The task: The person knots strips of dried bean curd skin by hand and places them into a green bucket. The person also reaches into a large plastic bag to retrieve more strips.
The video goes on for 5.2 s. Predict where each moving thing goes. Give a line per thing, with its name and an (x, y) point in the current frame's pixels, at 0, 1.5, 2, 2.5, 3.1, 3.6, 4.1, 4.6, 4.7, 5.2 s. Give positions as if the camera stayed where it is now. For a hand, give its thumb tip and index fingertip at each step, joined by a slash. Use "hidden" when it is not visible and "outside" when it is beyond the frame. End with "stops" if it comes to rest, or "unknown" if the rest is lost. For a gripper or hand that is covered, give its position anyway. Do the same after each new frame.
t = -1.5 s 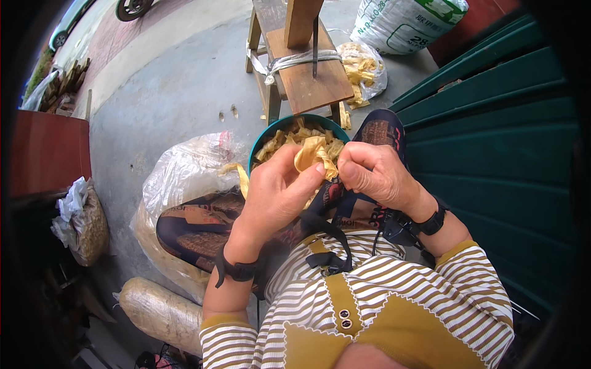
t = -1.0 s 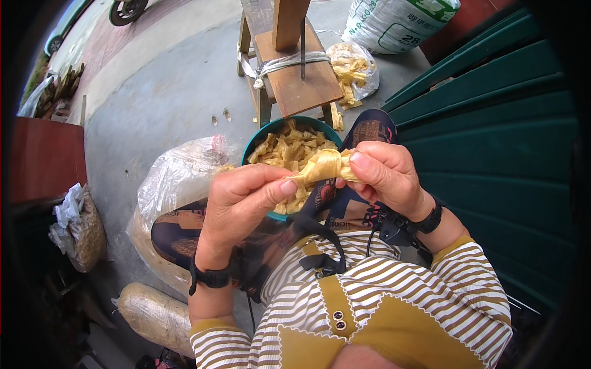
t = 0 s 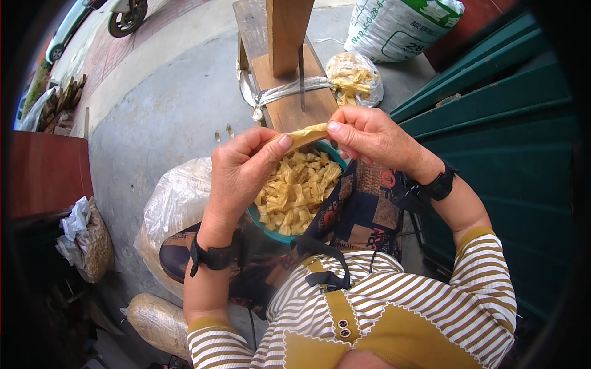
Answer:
long yellow bean curd skin strip: (306, 135) (303, 232) (322, 195) (337, 166) (336, 161) (316, 230) (305, 206) (311, 201) (312, 203) (321, 203)
left hand: (288, 140)/(283, 144) (300, 200)/(308, 171) (298, 200)/(319, 170) (317, 188)/(330, 194) (314, 188)/(320, 190) (310, 186)/(312, 184) (306, 202)/(296, 188) (303, 194)/(309, 180) (308, 200)/(321, 192) (284, 216)/(286, 199)
right hand: (332, 126)/(333, 142) (361, 252)/(351, 251) (367, 146)/(344, 156) (372, 113)/(362, 117) (370, 107)/(356, 112) (355, 211)/(337, 208) (321, 189)/(311, 187) (330, 192)/(301, 184) (330, 194)/(302, 186) (365, 186)/(353, 205)

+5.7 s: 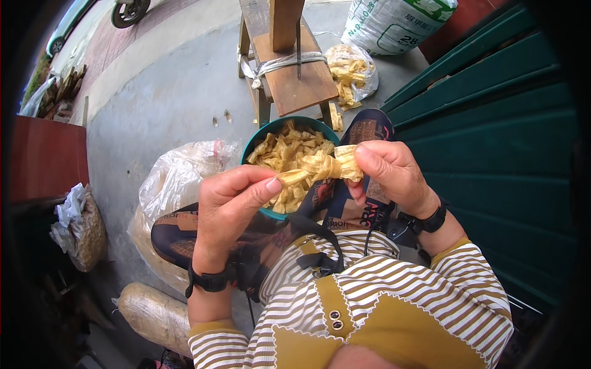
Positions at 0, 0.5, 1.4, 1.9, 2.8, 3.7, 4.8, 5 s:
long yellow bean curd skin strip: (317, 167) (310, 178) (276, 74) (381, 101) (303, 139) (277, 176) (281, 184) (286, 186)
left hand: (278, 186)/(277, 181) (292, 186)/(290, 174) (270, 77)/(264, 84) (342, 160)/(347, 133) (287, 148)/(296, 135) (260, 169)/(255, 147) (275, 200)/(266, 177) (274, 198)/(269, 181)
right hand: (361, 145)/(343, 170) (324, 173)/(324, 199) (323, 70)/(329, 73) (451, 46)/(422, 54) (334, 121)/(325, 134) (294, 168)/(269, 167) (312, 181)/(317, 189) (319, 184)/(317, 184)

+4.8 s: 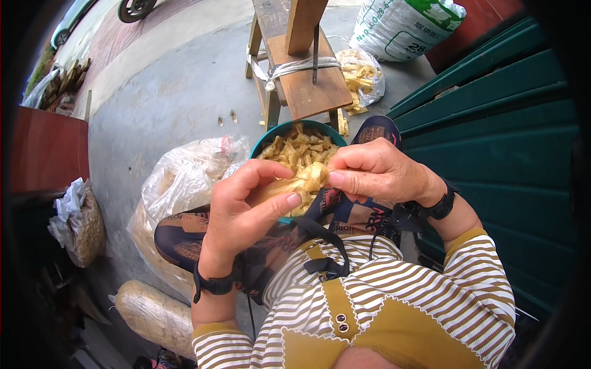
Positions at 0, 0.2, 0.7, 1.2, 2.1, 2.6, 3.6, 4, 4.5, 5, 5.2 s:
long yellow bean curd skin strip: (303, 182) (307, 184) (301, 216) (305, 240) (317, 210) (332, 263) (321, 157) (328, 134) (328, 140) (321, 70) (315, 67)
left hand: (298, 197)/(288, 174) (294, 196)/(289, 178) (309, 223)/(298, 214) (288, 249)/(276, 244) (316, 222)/(305, 208) (326, 269)/(312, 268) (303, 164)/(300, 173) (324, 142)/(317, 124) (309, 154)/(307, 156) (300, 76)/(292, 81) (300, 67)/(290, 75)
right hand: (334, 180)/(336, 188) (340, 183)/(337, 184) (315, 216)/(316, 233) (327, 237)/(345, 258) (323, 199)/(329, 228) (344, 265)/(359, 267) (355, 140)/(356, 165) (357, 123)/(353, 145) (376, 107)/(372, 126) (368, 68)/(362, 81) (364, 66)/(358, 77)

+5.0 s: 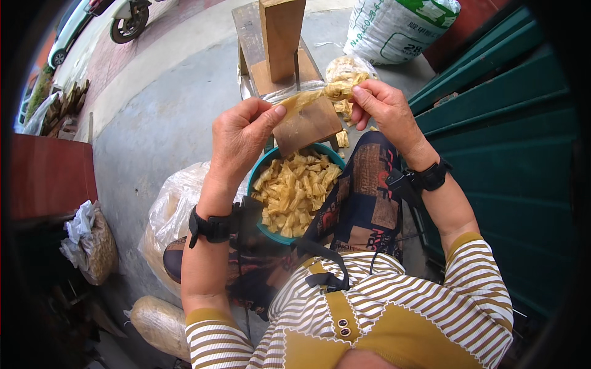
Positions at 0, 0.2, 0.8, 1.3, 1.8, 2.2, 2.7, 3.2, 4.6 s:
long yellow bean curd skin strip: (305, 98) (300, 94) (255, 164) (309, 166) (224, 133) (305, 201) (325, 180) (301, 235) (297, 202)
left hand: (283, 108)/(277, 113) (284, 97)/(275, 104) (246, 166)/(250, 176) (277, 213)/(273, 186) (76, 160)/(87, 156) (186, 193)/(168, 156) (285, 227)/(294, 213) (303, 232)/(302, 208) (306, 216)/(310, 208)
right hand: (355, 90)/(350, 103) (351, 86)/(346, 98) (377, 92)/(377, 96) (365, 122)/(344, 134) (526, 107)/(520, 80) (421, 110)/(390, 116) (383, 130)/(355, 139) (315, 205)/(310, 219) (317, 198)/(310, 208)

